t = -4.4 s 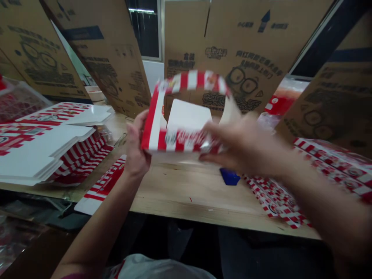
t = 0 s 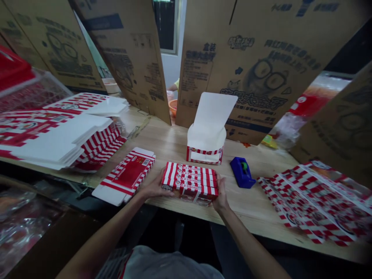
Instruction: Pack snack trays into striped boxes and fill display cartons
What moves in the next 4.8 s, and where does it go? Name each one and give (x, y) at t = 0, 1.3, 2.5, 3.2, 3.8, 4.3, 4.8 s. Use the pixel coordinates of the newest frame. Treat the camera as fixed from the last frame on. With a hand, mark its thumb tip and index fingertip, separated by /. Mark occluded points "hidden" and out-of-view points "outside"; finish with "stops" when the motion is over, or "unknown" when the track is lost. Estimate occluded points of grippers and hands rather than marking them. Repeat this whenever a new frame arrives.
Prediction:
stack of striped snack boxes: (189, 182) (186, 176) (211, 109) (202, 140) (200, 156) (202, 154) (196, 152)
right hand: (224, 176)/(211, 169) (199, 190)/(187, 164) (218, 128)/(232, 102) (211, 147)/(205, 133) (206, 161)/(202, 145) (202, 152)/(200, 145) (219, 138)/(218, 132)

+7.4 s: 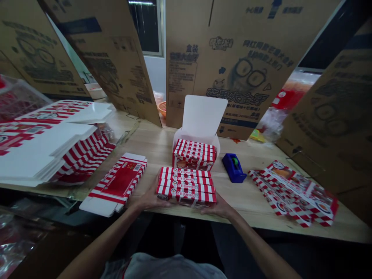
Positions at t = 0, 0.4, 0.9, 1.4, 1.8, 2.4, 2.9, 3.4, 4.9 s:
stack of striped snack boxes: (186, 186) (187, 186) (186, 186) (183, 185) (179, 184) (179, 184) (177, 183) (208, 118) (199, 131)
left hand: (170, 206)/(164, 172) (171, 200)/(163, 170) (169, 200)/(167, 177) (168, 197)/(163, 172) (168, 197)/(162, 171) (168, 196)/(162, 169) (167, 196)/(160, 170) (179, 131)/(166, 108) (196, 160)/(197, 149)
right hand: (202, 214)/(199, 187) (201, 210)/(204, 177) (200, 213)/(199, 181) (201, 212)/(205, 174) (194, 212)/(188, 166) (192, 196)/(183, 168) (192, 195)/(183, 170) (221, 139)/(223, 105) (207, 128)/(197, 122)

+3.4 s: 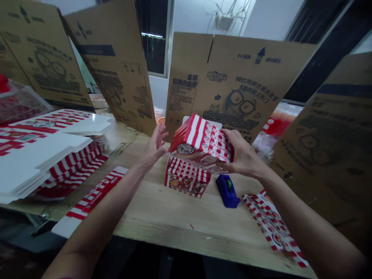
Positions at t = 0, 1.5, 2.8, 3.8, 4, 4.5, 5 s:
stack of striped snack boxes: (202, 142) (194, 150) (193, 149) (191, 154) (191, 155) (193, 154) (192, 159)
left hand: (175, 152)/(164, 129) (190, 180)/(192, 167) (188, 184)/(191, 168) (189, 188)/(192, 168) (190, 187)/(191, 169) (193, 155)/(189, 144) (195, 164)/(188, 155)
right hand: (214, 163)/(216, 131) (202, 148)/(193, 141) (199, 153)/(192, 139) (183, 153)/(185, 147) (184, 155)/(184, 148) (195, 155)/(200, 147) (192, 166)/(201, 156)

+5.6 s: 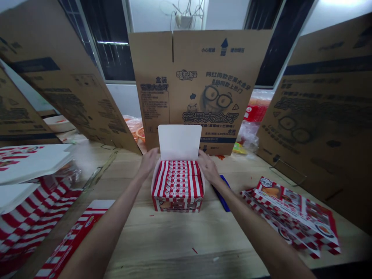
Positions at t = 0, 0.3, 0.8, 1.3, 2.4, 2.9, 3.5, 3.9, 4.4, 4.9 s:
red-and-white striped display carton: (178, 188) (178, 192) (178, 205) (177, 206) (177, 201) stops
left hand: (162, 153)/(167, 154) (160, 164)/(169, 168) (163, 183)/(163, 173) (162, 183)/(157, 166) (164, 224)/(168, 201) (161, 218)/(167, 203) (163, 226)/(168, 205) (168, 229)/(173, 205) (172, 227)/(175, 206) (202, 222)/(196, 207)
right hand: (194, 163)/(193, 156) (201, 167)/(193, 162) (192, 181)/(191, 172) (192, 181)/(193, 166) (190, 224)/(185, 202) (192, 213)/(184, 204) (197, 216)/(187, 207) (194, 221)/(184, 212) (193, 225)/(186, 216) (199, 226)/(206, 200)

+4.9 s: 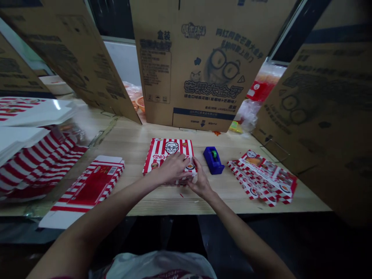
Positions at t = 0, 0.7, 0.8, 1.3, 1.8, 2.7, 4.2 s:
left hand: (189, 174)/(186, 164) (191, 171)/(193, 172) (190, 171)/(193, 171) (174, 179)/(177, 165) (164, 176)/(168, 169) (163, 172)/(167, 167) (165, 173)/(167, 168)
right hand: (187, 178)/(195, 158) (188, 178)/(197, 156) (188, 177)/(196, 157) (186, 179)/(186, 165) (186, 178)/(182, 169) (220, 167)/(224, 164) (194, 168)/(196, 173)

